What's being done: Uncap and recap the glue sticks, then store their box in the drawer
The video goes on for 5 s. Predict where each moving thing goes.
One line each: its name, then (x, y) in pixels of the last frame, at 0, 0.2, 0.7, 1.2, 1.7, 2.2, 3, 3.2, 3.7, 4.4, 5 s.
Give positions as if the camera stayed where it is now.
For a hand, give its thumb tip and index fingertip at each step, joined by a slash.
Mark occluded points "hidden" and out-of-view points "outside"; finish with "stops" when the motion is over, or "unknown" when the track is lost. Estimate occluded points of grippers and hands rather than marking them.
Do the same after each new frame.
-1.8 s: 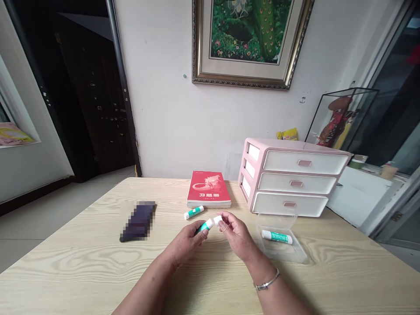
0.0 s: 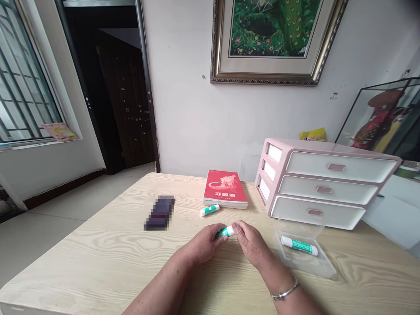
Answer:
green and white glue stick: (224, 233) (222, 231) (225, 232) (211, 224) (210, 228) (231, 228) (302, 254) (298, 255) (307, 258) stops
green and white glue stick: (210, 210) (210, 210) (210, 210) (210, 210) (210, 210) (210, 210) (210, 210) (210, 210) (213, 208) (219, 223) (225, 227)
white glue stick cap: (231, 230) (229, 227) (231, 230) (232, 227) (233, 224) (235, 220) (291, 249) (289, 252) stops
white glue stick cap: hidden hidden hidden hidden hidden hidden (242, 227) (242, 227) (240, 224) (236, 224) (235, 221)
left hand: (228, 238)/(229, 236) (227, 235)/(229, 234) (227, 238)/(231, 233) (220, 217)/(213, 233) (214, 215)/(210, 231) (224, 223)/(230, 222) (223, 225)/(220, 236) (223, 226)/(219, 236) (207, 222)/(210, 207) (218, 226)/(218, 224) (227, 230)/(227, 233)
right hand: (234, 224)/(234, 236) (231, 226)/(227, 222) (230, 224)/(232, 233) (240, 220)/(233, 224) (235, 222)/(229, 224) (231, 228)/(228, 220) (307, 258)/(298, 253) (300, 251)/(294, 246) (240, 227)/(238, 218) (236, 226)/(233, 216) (236, 223)/(233, 214)

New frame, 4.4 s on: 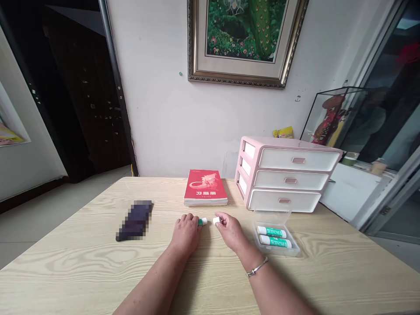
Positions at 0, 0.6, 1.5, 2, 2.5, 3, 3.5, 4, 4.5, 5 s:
green and white glue stick: (200, 222) (205, 225) (203, 227) (204, 229) (203, 225) (184, 229) (189, 229) (207, 226) (272, 237) (270, 239)
white glue stick cap: (216, 220) (214, 218) (210, 223) (210, 225) (208, 221) (186, 220) (191, 220) (206, 220) (263, 232) (263, 237)
left hand: (199, 224)/(199, 223) (207, 228)/(207, 231) (206, 230)/(203, 239) (206, 232)/(208, 233) (207, 224)/(206, 233) (186, 213)/(187, 229) (189, 213)/(191, 229) (202, 221)/(213, 219) (198, 219)/(199, 213) (198, 222)/(197, 217)
right hand: (216, 222)/(214, 213) (215, 220)/(213, 212) (212, 225)/(209, 218) (210, 223)/(211, 227) (213, 221)/(208, 223) (211, 223)/(207, 227) (208, 227)/(204, 222) (208, 230)/(207, 216) (275, 240)/(270, 234) (273, 245)/(270, 243)

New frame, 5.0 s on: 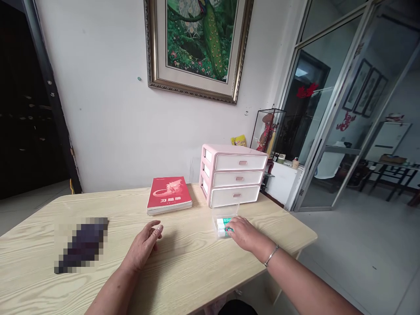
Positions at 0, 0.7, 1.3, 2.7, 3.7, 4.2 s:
green and white glue stick: (224, 234) (198, 249) (184, 270) (183, 274) (189, 263) (200, 238)
green and white glue stick: (225, 227) (200, 238) (181, 255) (180, 257) (180, 254) (188, 238)
white glue stick cap: (220, 227) (194, 239) (169, 262) hidden hidden hidden
clear plastic box: (226, 227) (201, 238) (180, 258) (180, 260) (181, 254) (190, 237)
left hand: (161, 226)/(161, 223) (166, 229)/(166, 227) (173, 269)/(165, 241) (169, 279)/(173, 260) (168, 274)/(177, 240) (182, 253)/(183, 229)
right hand: (227, 231)/(225, 230) (205, 246)/(196, 249) (199, 248)/(199, 219) (195, 261)/(184, 252) (234, 203)/(232, 205) (235, 191)/(234, 196)

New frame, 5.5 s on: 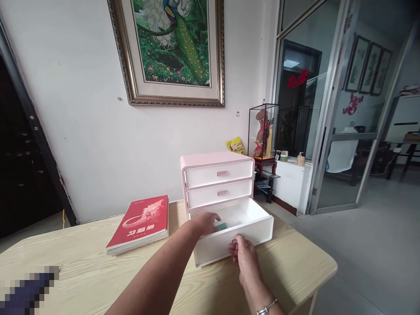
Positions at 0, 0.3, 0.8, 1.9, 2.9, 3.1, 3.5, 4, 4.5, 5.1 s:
white drawer with pink handle: (236, 241) (236, 242) (228, 223) (222, 214) stops
left hand: (218, 232)/(220, 221) (199, 222)/(203, 220) (119, 283)/(126, 279) (118, 285)/(127, 277) outside (7, 264)/(10, 197) (21, 253)/(24, 194) (27, 251)/(27, 195) (30, 249)/(33, 194) (51, 254)/(67, 203)
right hand: (237, 236)/(235, 241) (236, 232)/(234, 239) (226, 216)/(226, 224) (179, 243)/(183, 239) (88, 228)/(120, 180) (96, 223)/(127, 177) (102, 217)/(126, 180) (99, 220)/(126, 179) (99, 221)/(126, 180) (108, 225)/(117, 199)

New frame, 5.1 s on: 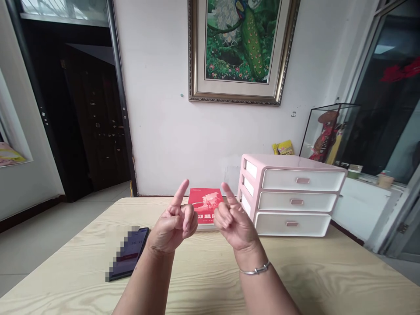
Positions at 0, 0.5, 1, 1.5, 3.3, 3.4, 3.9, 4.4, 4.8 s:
clear plastic box: hidden hidden hidden hidden hidden (278, 225) (299, 222) outside outside
white drawer with pink handle: (292, 224) (292, 224) (292, 225) (298, 233) (316, 253) (316, 253) (316, 253) (316, 253) (310, 247)
left hand: (190, 222)/(188, 183) (206, 275)/(206, 285) (210, 272)/(208, 281) (209, 272)/(209, 280) (208, 272)/(207, 280) (208, 272)/(207, 280) (206, 273)/(208, 280) (208, 276)/(207, 285) (208, 276)/(207, 284)
right hand: (226, 211)/(221, 187) (266, 241)/(267, 242) (291, 221)/(286, 226) (293, 228)/(293, 233) unknown

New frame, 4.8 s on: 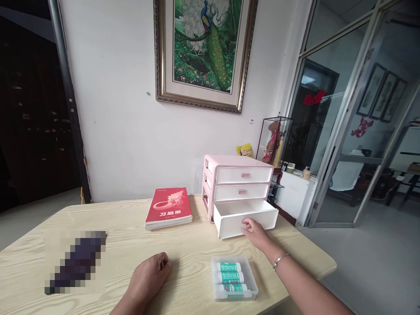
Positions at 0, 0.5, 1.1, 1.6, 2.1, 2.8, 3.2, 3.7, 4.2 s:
green and white glue stick: (230, 277) (230, 277) (230, 276) (195, 262) (194, 261) (195, 262) (197, 263) (198, 262) (194, 271)
clear plastic box: (233, 279) (233, 279) (234, 277) (195, 263) (196, 262) (197, 262) (198, 263) (200, 263) (198, 269)
white drawer with pink handle: (249, 224) (239, 210) stops
left hand: (166, 262)/(165, 270) (165, 260)/(165, 267) (178, 264)/(179, 258) (188, 289)/(191, 260) (188, 285)/(194, 261) (185, 290)/(190, 254) (184, 291)/(190, 257) (189, 293)/(193, 258) (187, 272)/(190, 256)
right hand: (243, 229)/(242, 224) (235, 215)/(232, 212) (247, 301)/(237, 258) (206, 275)/(200, 252) (207, 274)/(198, 258) (202, 284)/(195, 277) (188, 276)/(187, 289) (191, 274)/(192, 289) (202, 266)/(198, 283)

